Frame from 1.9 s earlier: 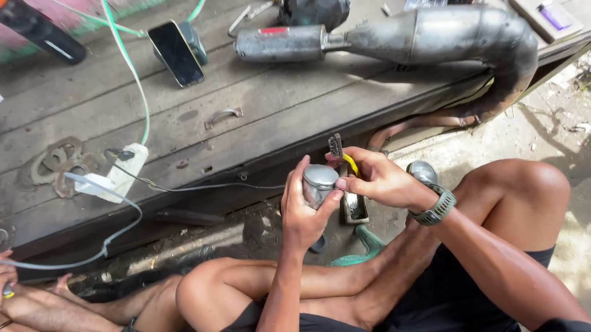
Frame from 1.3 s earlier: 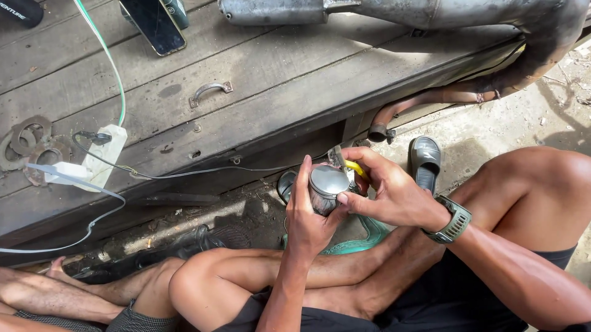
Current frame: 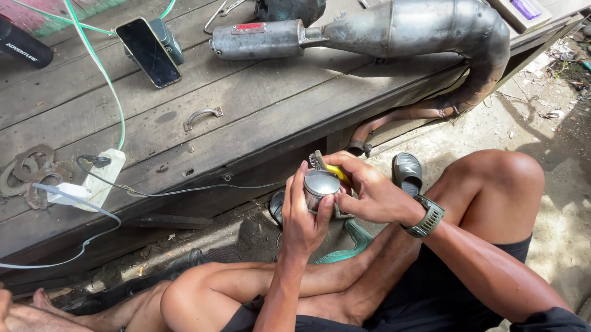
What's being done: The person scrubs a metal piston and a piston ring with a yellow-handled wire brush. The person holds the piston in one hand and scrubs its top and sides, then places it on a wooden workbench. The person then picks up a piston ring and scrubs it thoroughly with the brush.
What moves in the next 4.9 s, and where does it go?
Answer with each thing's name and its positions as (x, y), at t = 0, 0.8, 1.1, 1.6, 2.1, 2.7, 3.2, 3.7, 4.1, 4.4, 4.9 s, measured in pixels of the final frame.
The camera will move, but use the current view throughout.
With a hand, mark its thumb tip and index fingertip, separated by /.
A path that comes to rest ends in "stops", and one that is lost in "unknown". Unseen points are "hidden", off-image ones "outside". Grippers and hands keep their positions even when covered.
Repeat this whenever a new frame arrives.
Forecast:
silver metal piston: (320, 189) (323, 193) (324, 193) (322, 193) (303, 193) (301, 202) (318, 203) (316, 200) (304, 198) (298, 200) (300, 203)
yellow-handled wire brush: (332, 170) (328, 173) (326, 172) (328, 169) (363, 154) (369, 171) (346, 173) (362, 155) (381, 125) (363, 116) (358, 118)
thin metal piston ring: hidden hidden hidden hidden hidden hidden hidden (325, 173) (344, 123) (334, 111) (327, 110)
left hand: (331, 198)/(308, 164) (335, 201)/(311, 175) (335, 202)/(310, 175) (333, 201)/(310, 173) (303, 203)/(287, 172) (303, 218)/(288, 178) (336, 226)/(303, 180) (330, 217)/(311, 182) (299, 206)/(298, 179) (287, 201)/(283, 170) (278, 201)/(281, 170)
right hand: (339, 198)/(323, 166) (337, 204)/(317, 167) (336, 203)/(318, 164) (335, 202)/(317, 166) (356, 168)/(344, 148) (350, 178)/(339, 188) (329, 188)/(325, 185) (338, 160)/(340, 160) (365, 115)/(363, 119) (348, 108)/(348, 114) (342, 117)/(342, 111)

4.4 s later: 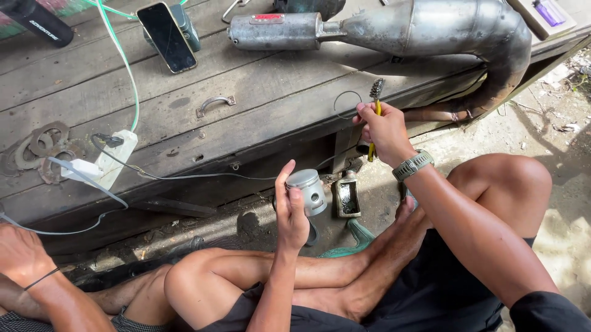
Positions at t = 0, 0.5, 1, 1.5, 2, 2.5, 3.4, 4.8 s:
yellow-handled wire brush: (376, 113) (371, 115) (363, 128) (334, 161) (330, 161) (327, 163) (328, 161) (320, 161)
thin metal piston ring: (348, 105) (341, 103) (335, 101) stops
left hand: (296, 190)/(293, 161) (287, 190)/(291, 161) (317, 197)/(288, 160) (310, 193)/(291, 163) (309, 189)/(298, 170) (300, 185)/(304, 167) (311, 193)/(296, 162) (305, 189)/(299, 163)
right hand: (362, 104)/(361, 110) (354, 113)/(355, 107) (356, 125)/(341, 128) (319, 182)/(319, 171) (321, 189)/(316, 168) (316, 193)/(311, 166) (320, 193)/(313, 159) (316, 190)/(312, 162)

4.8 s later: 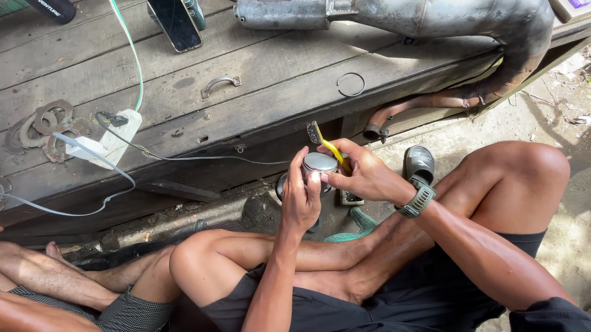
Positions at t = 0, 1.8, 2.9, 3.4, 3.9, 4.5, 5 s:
silver metal piston: (319, 170) (359, 148) (320, 176) (318, 183) (316, 180) (323, 191) (320, 183)
yellow-handled wire brush: (330, 148) (373, 100) (325, 133) (323, 142) (315, 134) (322, 142) (364, 124)
left hand: (314, 175)/(308, 149) (353, 127)/(374, 125) (308, 162)/(333, 156) (307, 168)/(329, 166) (300, 168)/(325, 161) (311, 183)/(332, 166) (308, 176)/(322, 157)

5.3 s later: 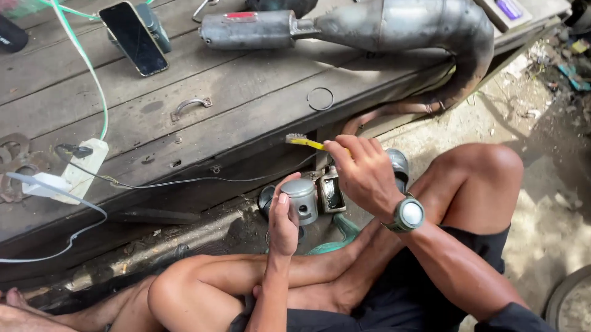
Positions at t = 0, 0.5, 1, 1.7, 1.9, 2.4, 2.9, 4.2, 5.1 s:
silver metal piston: (299, 200) (298, 197) (299, 191) (303, 190) (303, 189) (304, 190) stops
yellow-handled wire brush: (315, 145) (305, 159) (319, 163) (315, 165) stops
left hand: (281, 196)/(295, 173) (288, 196)/(292, 170) (305, 202)/(284, 168) (304, 202)/(284, 169) (304, 202)/(283, 168) (305, 197)/(290, 169) (307, 197)/(287, 171) (307, 198)/(290, 174) (308, 195)/(295, 170)
right hand: (333, 151)/(325, 143) (328, 166)/(315, 155) (318, 191)/(309, 168) (312, 197)/(304, 166) (314, 198)/(306, 169) stops

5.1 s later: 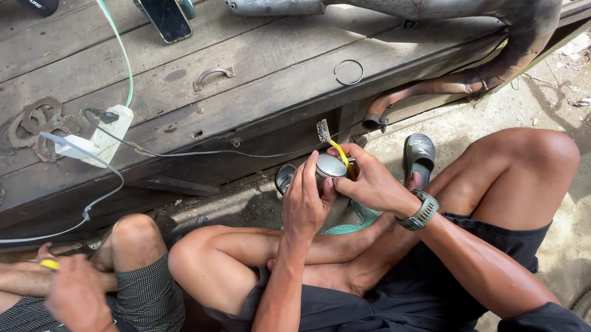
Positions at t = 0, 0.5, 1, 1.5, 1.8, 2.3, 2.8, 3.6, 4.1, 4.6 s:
yellow-handled wire brush: (337, 148) (338, 150) (337, 149) (335, 148) (334, 149) (335, 149) (336, 150) (340, 146) (351, 143) (353, 141)
left hand: (329, 179)/(318, 152) (330, 179)/(319, 154) (327, 179)/(318, 155) (333, 185)/(319, 155) (334, 186)/(321, 157) (336, 189)/(323, 160) (335, 189)/(323, 158) (345, 194)/(312, 163) (347, 189)/(317, 161) (346, 189)/(317, 161)
right hand: (338, 184)/(331, 154) (339, 184)/(331, 158) (341, 184)/(330, 158) (339, 186)/(328, 156) (341, 187)/(327, 157) (344, 191)/(327, 158) (345, 192)/(326, 157) (342, 184)/(330, 153) (343, 186)/(343, 158) (344, 185)/(352, 157)

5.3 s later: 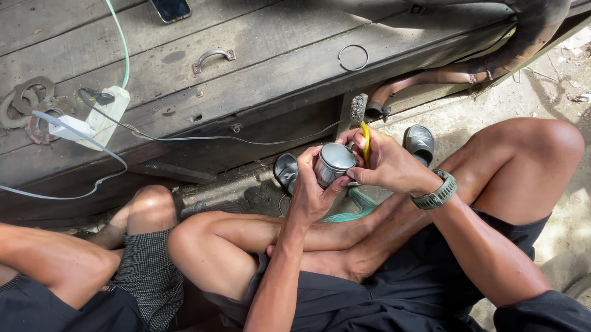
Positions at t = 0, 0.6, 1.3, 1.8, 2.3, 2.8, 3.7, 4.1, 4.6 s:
silver metal piston: (335, 163) (337, 164) (333, 163) (329, 161) (329, 163) (328, 162) (319, 164) stops
yellow-handled wire brush: (366, 133) (366, 132) (361, 132) (352, 132) (348, 134) (346, 131) (340, 138) stops
left hand: (354, 181)/(323, 148) (351, 181)/(330, 142) (352, 183)/(325, 147) (345, 175)/(317, 140) (338, 179)/(318, 140) (338, 173)/(322, 141) (326, 171)/(316, 144) stops
right hand: (349, 177)/(362, 149) (351, 176)/(364, 148) (348, 154)/(345, 147) (337, 177)/(335, 144) (338, 176)/(336, 153) (338, 178)/(336, 153) (330, 174)/(325, 153) stops

